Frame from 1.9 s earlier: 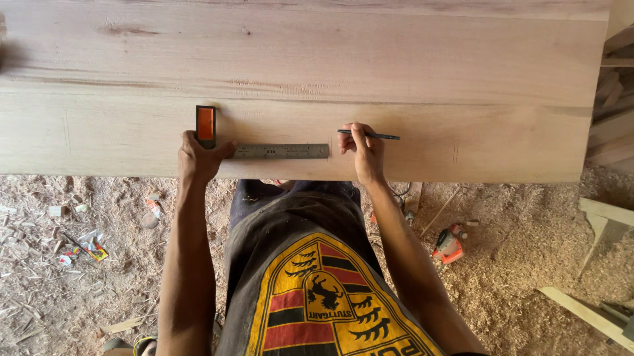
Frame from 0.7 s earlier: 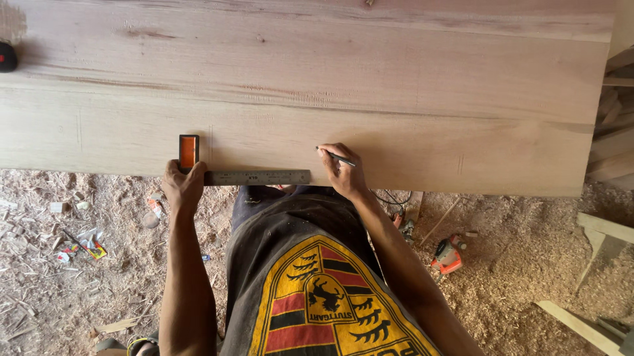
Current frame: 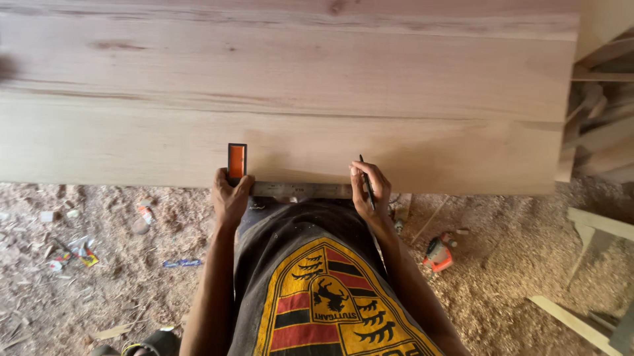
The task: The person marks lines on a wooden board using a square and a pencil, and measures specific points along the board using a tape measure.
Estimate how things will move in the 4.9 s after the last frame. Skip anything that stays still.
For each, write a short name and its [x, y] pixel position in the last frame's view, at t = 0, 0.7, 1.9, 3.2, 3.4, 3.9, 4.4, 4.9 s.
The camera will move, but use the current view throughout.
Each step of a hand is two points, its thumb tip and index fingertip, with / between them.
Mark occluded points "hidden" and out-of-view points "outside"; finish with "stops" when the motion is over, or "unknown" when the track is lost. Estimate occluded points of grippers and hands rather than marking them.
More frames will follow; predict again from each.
metal try square with orange handle: [282, 190] [319, 174] [316, 172] [312, 172] [312, 172] [311, 172] [312, 187] [315, 193]
black pencil: [368, 183] [417, 196] [408, 192] [392, 154] stops
left hand: [248, 175]/[236, 175] [289, 166]/[273, 167] [294, 168]/[270, 165] [290, 167]/[259, 162] [291, 167]/[260, 161] [289, 166]/[259, 161] [284, 187]/[266, 190] [289, 195]/[273, 201]
right hand: [353, 168]/[353, 162] [403, 184]/[407, 176] [395, 180]/[397, 174] [375, 156]/[372, 158] stops

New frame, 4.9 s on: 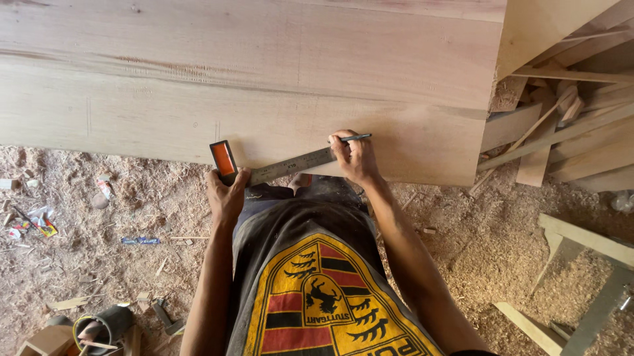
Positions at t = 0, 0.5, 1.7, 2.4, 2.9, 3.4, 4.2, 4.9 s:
metal try square with orange handle: [274, 171] [271, 185] [282, 178] [262, 110] [169, 104] [164, 87] [221, 53] [221, 53]
black pencil: [351, 137] [351, 137] [319, 192] [297, 138] [211, 131] [196, 106] [221, 128] [255, 187]
red and black tape measure: hidden hidden outside outside outside outside outside [229, 193]
left hand: [245, 169]/[229, 175] [228, 182]/[225, 184] [262, 163]/[254, 159] [114, 302]/[147, 292] unknown
right hand: [335, 137]/[332, 139] [334, 139]/[332, 140] [302, 194]/[318, 177] [275, 139]/[298, 134] [185, 134]/[215, 128] [177, 115]/[204, 101] [222, 130]/[222, 123] [257, 193]/[258, 185]

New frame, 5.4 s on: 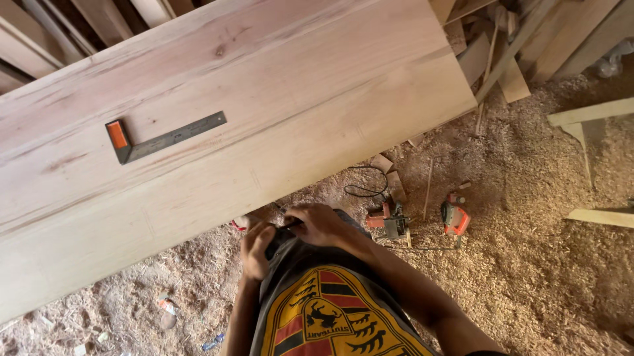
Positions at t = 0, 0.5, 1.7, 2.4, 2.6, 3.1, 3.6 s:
black pencil: [291, 224] [325, 206] [330, 193] [335, 186] [339, 183] [305, 167] [302, 199]
red and black tape measure: [274, 238] [314, 219] hidden [273, 182] [257, 170] [288, 168] [247, 110]
left hand: [269, 230]/[274, 232] [322, 221]/[326, 219] [324, 222]/[330, 209] [267, 169]/[276, 167] [256, 158]/[256, 151] [294, 170]/[292, 162] [244, 128]/[256, 106]
right hand: [293, 230]/[289, 220] [320, 211]/[319, 202] [324, 197]/[321, 189] [333, 190]/[335, 191] [334, 185]/[333, 182] [304, 169]/[304, 169] [299, 203]/[300, 203]

